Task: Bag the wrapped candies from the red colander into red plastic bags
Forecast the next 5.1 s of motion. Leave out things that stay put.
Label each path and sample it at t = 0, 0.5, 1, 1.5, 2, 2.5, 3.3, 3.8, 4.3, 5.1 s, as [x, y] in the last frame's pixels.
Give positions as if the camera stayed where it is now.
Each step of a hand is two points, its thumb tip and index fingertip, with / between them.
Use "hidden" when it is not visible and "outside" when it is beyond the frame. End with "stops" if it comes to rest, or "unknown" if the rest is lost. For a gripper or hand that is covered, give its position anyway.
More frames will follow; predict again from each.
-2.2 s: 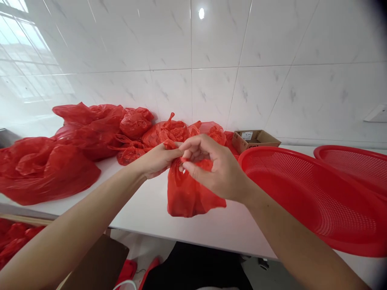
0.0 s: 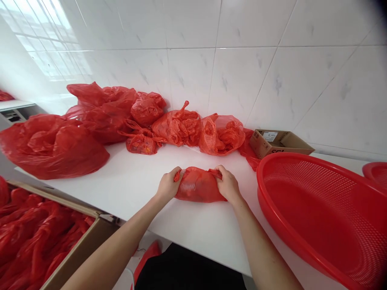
red plastic bag of candies: [199, 185] [196, 185] [196, 181] [191, 186] [189, 186] [176, 176] [138, 147] [133, 148] stops
red plastic colander: [377, 175] [377, 175] [377, 175] [377, 175] [377, 175] [377, 175] [377, 175] [377, 175] outside outside
left hand: [183, 171]/[180, 181] [188, 165]/[188, 170] [188, 166]/[187, 168] [173, 172]/[173, 176] [158, 168]/[158, 164] [174, 165]/[173, 168] [137, 136]/[139, 135] [201, 180]/[206, 176] [211, 191]/[214, 185] [290, 217]/[267, 194]
right hand: [215, 176]/[213, 174] [201, 169]/[207, 167] [204, 171]/[208, 166] [210, 167]/[213, 177] [216, 166]/[218, 175] [216, 166]/[218, 169] [213, 169]/[214, 170] [209, 188]/[205, 185] outside outside

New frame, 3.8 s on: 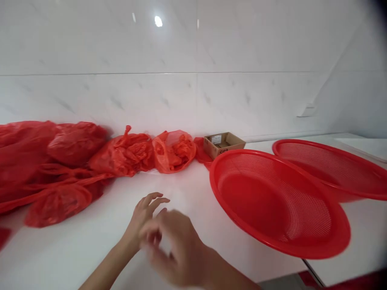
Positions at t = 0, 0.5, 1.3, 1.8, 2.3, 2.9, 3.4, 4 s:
red plastic colander: [277, 201] [277, 201] [285, 200] [369, 194] [334, 176] stops
red plastic colander: [331, 168] [334, 167] [353, 144] [263, 151] [246, 187] [274, 190] stops
red bag stuffed with spare bags: [174, 151] [174, 151] [174, 151] [174, 151] [174, 151] [174, 151] [177, 160] [183, 173]
left hand: [163, 210]/[169, 203] [175, 219]/[178, 209] [239, 216]/[224, 197] [267, 241]/[258, 219] [176, 211]/[178, 208] [169, 196]/[170, 194] [168, 199]/[170, 198] [189, 217]/[193, 213]
right hand: [162, 224]/[157, 222] [346, 190]/[341, 186] [353, 170]/[354, 165] [340, 202]/[317, 198] [305, 231]/[286, 226] [245, 190]/[238, 180] unknown

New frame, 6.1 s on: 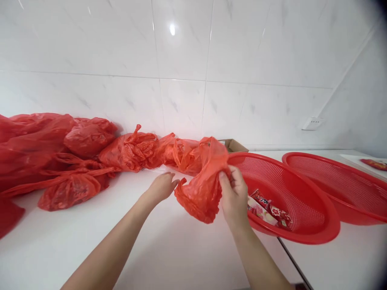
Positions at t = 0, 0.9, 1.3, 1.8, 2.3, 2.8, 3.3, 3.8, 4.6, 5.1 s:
red plastic bag with handles: [203, 187] [172, 223] [177, 222] [153, 204] [161, 206] [184, 231] [189, 216] [179, 278] [171, 228] [183, 221]
left hand: [179, 182]/[179, 181] [114, 231]/[108, 224] [162, 211]/[166, 209] [123, 177]/[126, 173] [166, 230]/[166, 226] [167, 218]/[174, 200] [148, 215]/[154, 217] [164, 244]/[173, 226] [129, 231]/[139, 215] [169, 215]/[167, 195]
right hand: [221, 172]/[218, 171] [203, 217]/[197, 215] [182, 235]/[177, 239] [175, 246]/[181, 239] [189, 227]/[186, 230] [171, 288]/[167, 285] [230, 246]/[224, 240] [186, 236]/[186, 235] [199, 231]/[196, 214] [190, 214]/[183, 210]

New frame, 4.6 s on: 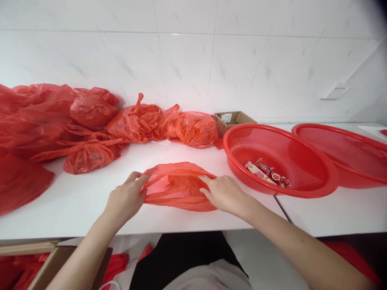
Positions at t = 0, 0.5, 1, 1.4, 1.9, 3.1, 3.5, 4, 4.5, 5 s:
red plastic bag with handles: [180, 187] [189, 181] [181, 195] [188, 191] [195, 190] [198, 195] [199, 194] [197, 190] stops
long pink and cream candy packet: [260, 173] [260, 173] [260, 173] [257, 170] [252, 166] [194, 186] stops
red wrapped lollipop: [264, 167] [264, 167] [264, 167] hidden hidden hidden [248, 152] [187, 196] stops
red wrapped lollipop: hidden hidden hidden hidden hidden hidden hidden hidden [257, 174] [246, 155]
left hand: [144, 188]/[150, 177] [177, 176]/[174, 161] [165, 197]/[169, 194] [170, 184]/[171, 174] [174, 189]/[170, 177] [170, 202]/[171, 181] [162, 219]/[151, 188] [164, 210]/[161, 187] stops
right hand: [204, 188]/[201, 177] [196, 176]/[189, 174] [201, 203]/[195, 180] [213, 176]/[208, 169] [256, 171]/[257, 170] [257, 174]/[254, 158] [242, 159]/[241, 153] [238, 158]/[236, 152] [254, 181]/[247, 178] [252, 160]/[255, 158]

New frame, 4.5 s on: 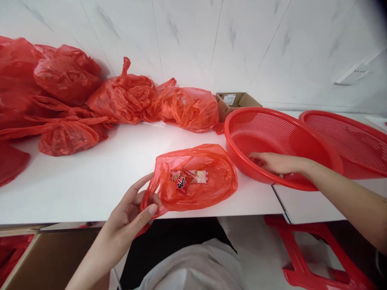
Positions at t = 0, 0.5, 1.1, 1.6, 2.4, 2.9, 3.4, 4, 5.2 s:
red plastic bag with handles: [193, 179] [196, 179] [195, 178] [194, 178] [195, 180] [193, 180] [194, 179] [193, 179] [187, 187]
red wrapped lollipop: [259, 162] [251, 141] [200, 186] stops
red and white patterned candy: [283, 168] [283, 168] [283, 168] [273, 152] [209, 182] [209, 182] [209, 182] [209, 182] hidden
left hand: [155, 199]/[152, 175] [158, 200]/[154, 176] [154, 199]/[151, 175] [153, 198]/[153, 176] [153, 203]/[153, 178] [152, 202]/[153, 179] [152, 202]/[152, 179] [150, 201]/[148, 178] [126, 186]/[128, 184]
right hand: [254, 169]/[247, 165] [258, 147]/[261, 146] [250, 149]/[247, 143] [267, 159]/[268, 159] [254, 165]/[248, 160] [249, 162]/[236, 160] [240, 162]/[239, 167] [222, 159]/[212, 143] [217, 184]/[212, 181]

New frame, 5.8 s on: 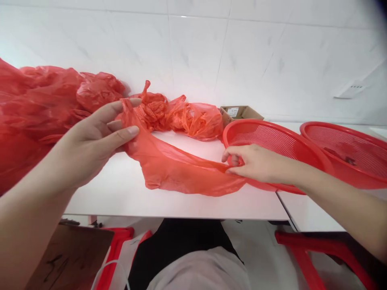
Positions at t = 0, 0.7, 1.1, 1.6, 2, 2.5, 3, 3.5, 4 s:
red plastic bag with handles: [181, 169] [190, 154] [179, 166] [174, 175] [177, 166] [176, 174] [177, 164] stops
left hand: [134, 125]/[134, 98] [140, 98]/[147, 100] [208, 151]/[207, 141] [180, 121]/[177, 146] [162, 152]/[177, 148] [162, 147]/[166, 153] [162, 151]/[165, 156] [161, 158]/[163, 160] [157, 160]/[163, 153]
right hand: [229, 170]/[225, 163] [244, 98]/[243, 88] [181, 112]/[172, 107] [196, 133]/[195, 126] [188, 129]/[178, 129] [192, 138]/[193, 147] [184, 154]/[188, 148] [196, 151]/[198, 152] [197, 155]/[195, 153]

